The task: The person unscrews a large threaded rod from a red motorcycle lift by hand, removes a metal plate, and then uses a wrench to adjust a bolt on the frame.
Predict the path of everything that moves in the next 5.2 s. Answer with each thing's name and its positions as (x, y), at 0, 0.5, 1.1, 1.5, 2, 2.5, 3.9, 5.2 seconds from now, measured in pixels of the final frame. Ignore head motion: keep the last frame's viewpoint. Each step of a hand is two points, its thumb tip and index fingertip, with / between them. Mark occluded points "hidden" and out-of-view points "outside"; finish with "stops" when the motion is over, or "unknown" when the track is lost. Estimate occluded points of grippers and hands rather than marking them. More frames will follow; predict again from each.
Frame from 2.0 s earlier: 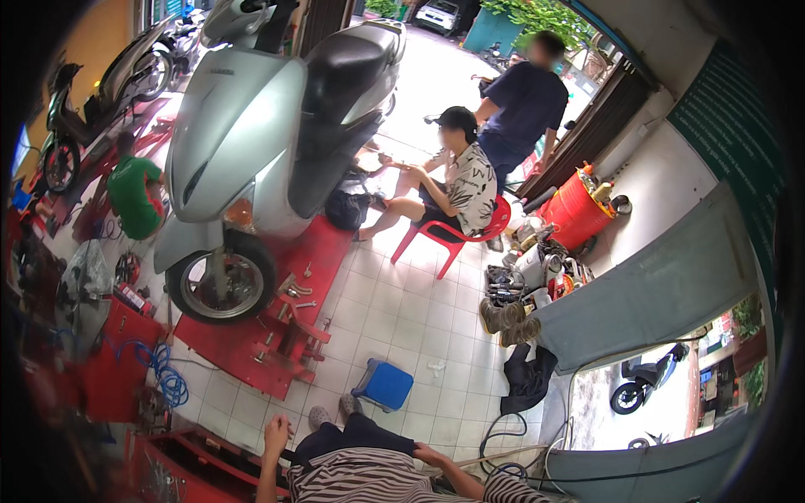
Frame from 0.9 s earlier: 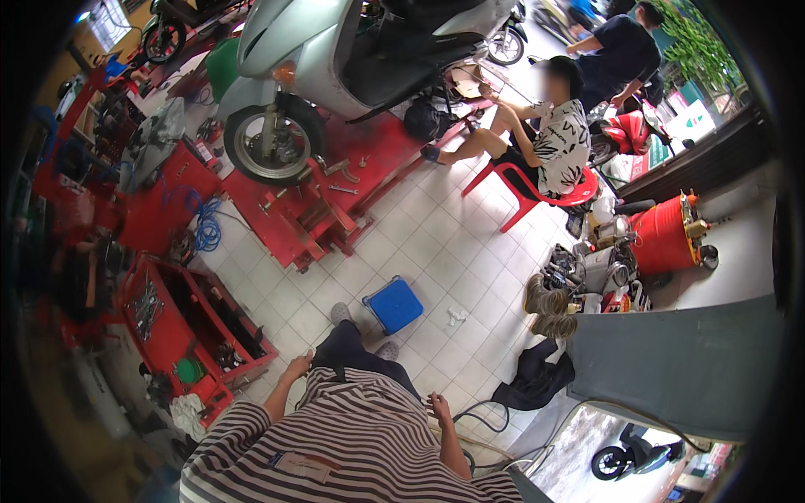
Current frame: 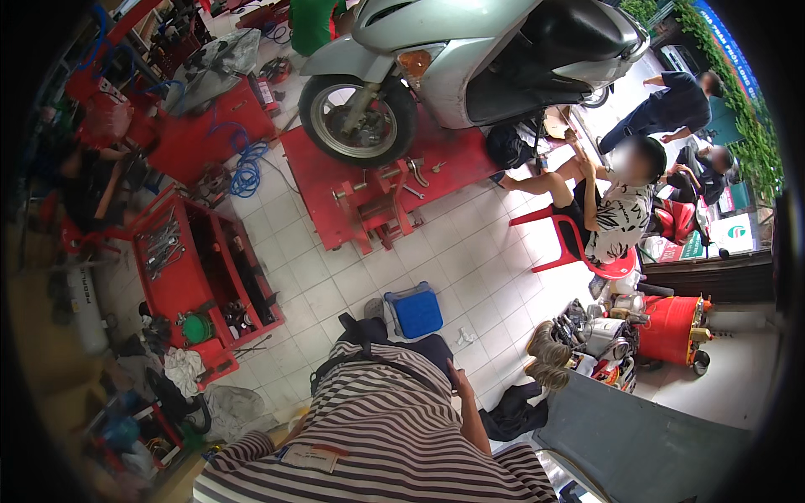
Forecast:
left hand: (305, 378)/(320, 385) (322, 375)/(339, 379) (389, 393)/(405, 388) (379, 401)/(395, 394) (368, 400)/(385, 393) (382, 396)/(400, 389) (369, 388)/(387, 382) (387, 351)/(393, 357)
right hand: (445, 363)/(453, 369) (472, 350)/(479, 345) (500, 290)/(507, 294) (473, 299)/(476, 303) (476, 294)/(480, 296) (483, 288)/(485, 292) (490, 294)/(489, 298) (472, 282)/(473, 276)

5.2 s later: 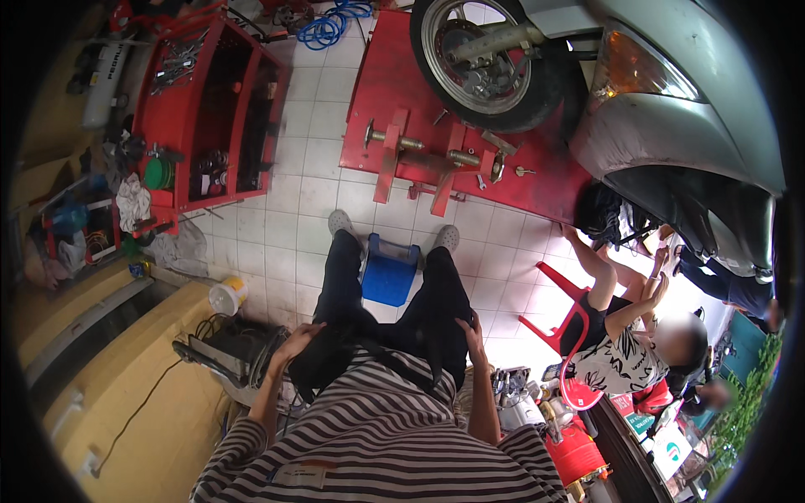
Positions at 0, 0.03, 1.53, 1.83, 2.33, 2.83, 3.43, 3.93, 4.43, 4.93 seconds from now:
small blue plastic stool: (389, 274) (389, 274) hidden hidden hidden hidden hidden (401, 253) (392, 254) (396, 247)
left hand: (323, 324)/(326, 329) (320, 326)/(324, 333) (325, 260)/(320, 265) (343, 280)/(334, 276) (339, 271)/(333, 272) (331, 292)/(327, 289) (331, 291)/(339, 288) (315, 253)/(323, 257) (345, 265)/(345, 266) (344, 248)/(345, 247)
right hand: (458, 319)/(465, 309) (456, 322)/(467, 310) (465, 272)/(467, 262) (468, 276)/(470, 270) (467, 272)/(465, 264) (455, 275)/(459, 267) (456, 274)/(454, 265) (451, 286)/(447, 282) (439, 279)/(435, 278) (442, 270)/(437, 270)

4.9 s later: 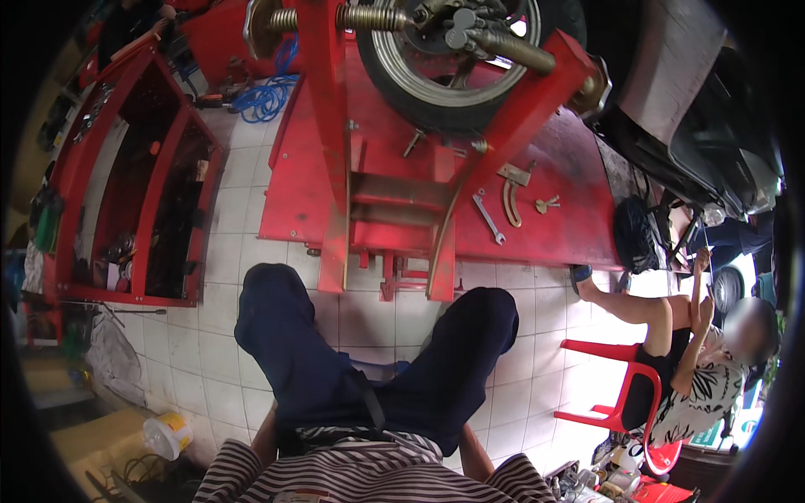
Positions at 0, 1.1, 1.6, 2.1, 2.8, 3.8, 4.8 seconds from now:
red metal clamp frame: (400, 197) (393, 187) (396, 197) (389, 218) (389, 233) stops
large threaded rod with hand knob: (541, 63) (526, 64) (557, 111) (565, 181) (570, 227) stops
left hand: (302, 379)/(303, 377) (359, 84)/(350, 101) (350, 111)/(350, 122) (329, 154)/(334, 165) (322, 169)/(325, 177) (325, 166)/(320, 186) (313, 170)/(315, 187)
right hand: (447, 389)/(440, 390) (595, 71)/(560, 58) (630, 144)/(594, 89) (650, 225)/(610, 136) (615, 285)/(632, 180) (672, 465)/(689, 455) (662, 337)/(683, 326)

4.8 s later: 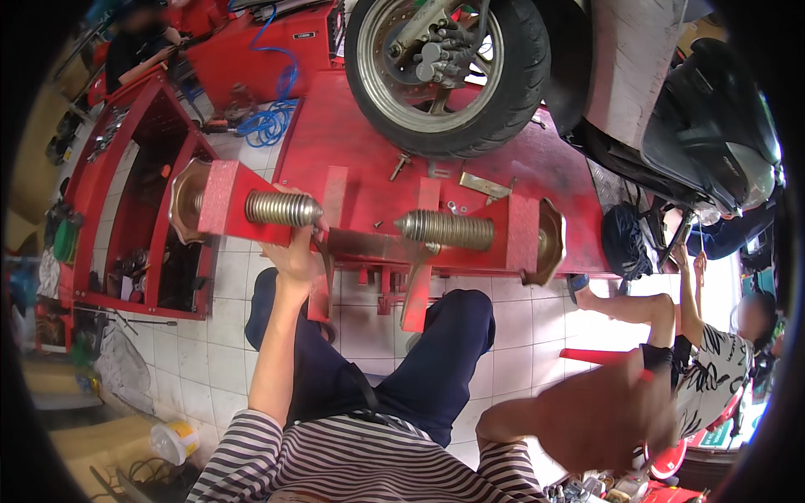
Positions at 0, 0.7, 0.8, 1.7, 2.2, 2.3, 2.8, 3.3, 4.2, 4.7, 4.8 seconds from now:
red metal clamp frame: (375, 245) (372, 267) (380, 264) (370, 221) (373, 236) (373, 238) (371, 241) (372, 229) (365, 236) (370, 241) (372, 241)
large threaded rod with hand knob: (481, 234) (478, 189) (479, 188) (491, 218) (484, 164) (485, 168) (489, 179) (478, 160) (479, 183) (483, 201) (483, 197)
left hand: (303, 197)/(306, 210) (356, 290)/(299, 291) (437, 278)/(406, 221) (504, 250)/(495, 211) (497, 215)/(487, 168) (498, 215)/(483, 170) (495, 214)/(488, 183) (501, 206)/(480, 168) (489, 235)/(471, 181) (489, 247)/(474, 177) (493, 245)/(476, 177)
right hand: (619, 335)/(643, 323) (543, 194)/(537, 164) (543, 195)/(537, 161) (553, 265)/(545, 249) (563, 189)/(558, 175) (561, 194)/(556, 180) (564, 200)/(548, 145) (548, 205)/(539, 149) (545, 258)/(548, 212) (586, 296)/(530, 239) (575, 284)/(512, 264)

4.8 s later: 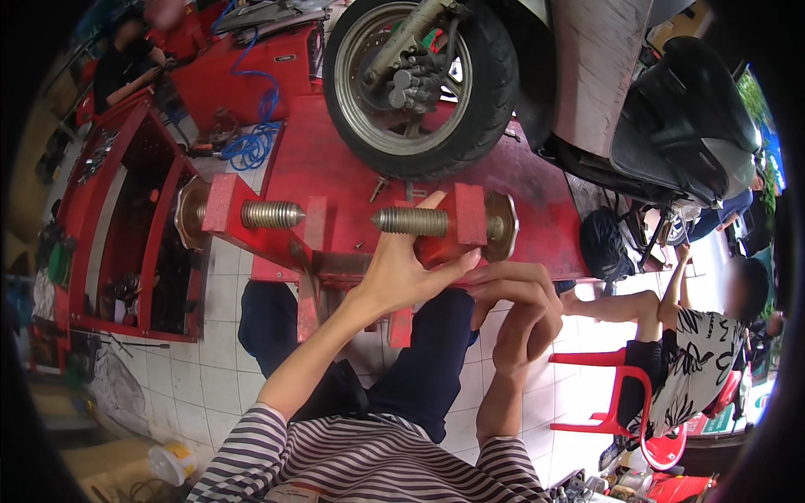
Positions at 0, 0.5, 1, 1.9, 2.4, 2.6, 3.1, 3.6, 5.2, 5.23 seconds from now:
large threaded rod with hand knob: (447, 224) (447, 248) (448, 235) (450, 230) (451, 240) (450, 244) (452, 239) (454, 261) (471, 263) (467, 261)
left hand: (464, 263)/(446, 200) (469, 268)/(463, 205) (463, 267)/(453, 203) (464, 265)/(455, 202) (459, 269)/(454, 201) (464, 275)/(466, 210) (459, 271)/(448, 198) (465, 281)/(465, 216) (468, 280)/(466, 210) (468, 281)/(466, 209)
right hand: (536, 297)/(479, 281) (543, 248)/(494, 224) (541, 255)/(488, 243) (541, 240)/(492, 246) (532, 290)/(485, 270) (563, 244)/(506, 223) (515, 275)/(492, 269) (569, 261)/(513, 240) (555, 320)/(551, 285) (554, 299)/(547, 262)

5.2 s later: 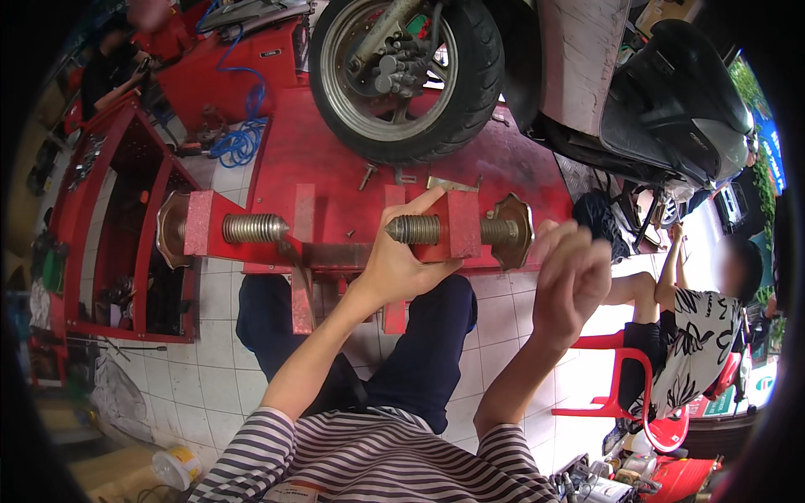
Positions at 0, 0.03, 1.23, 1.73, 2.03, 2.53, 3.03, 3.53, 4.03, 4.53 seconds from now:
red metal clamp frame: (340, 257) (339, 257) (341, 248) (353, 240) (351, 243) (345, 245) (336, 253) (334, 258) (336, 255) (332, 248)
large threaded rod with hand knob: (459, 231) (455, 229) (449, 204) (460, 192) (468, 205) (461, 198) (466, 207) (464, 209) (459, 199) (470, 184)
left hand: (459, 256)/(452, 184) (458, 256)/(452, 183) (453, 237)/(452, 190) (461, 225)/(459, 180) (465, 234)/(465, 182) (459, 227)/(460, 175) (457, 237)/(453, 185) (456, 244)/(439, 177) (450, 230)/(454, 199) (451, 222)/(449, 162)
right hand: (550, 285)/(543, 249) (547, 264)/(536, 227) (531, 195)/(505, 186) (513, 240)/(513, 218) (575, 192)/(502, 177) (563, 192)/(500, 193) (557, 260)/(491, 250) (571, 259)/(503, 252) (563, 222)/(508, 221) (538, 186)/(515, 156)

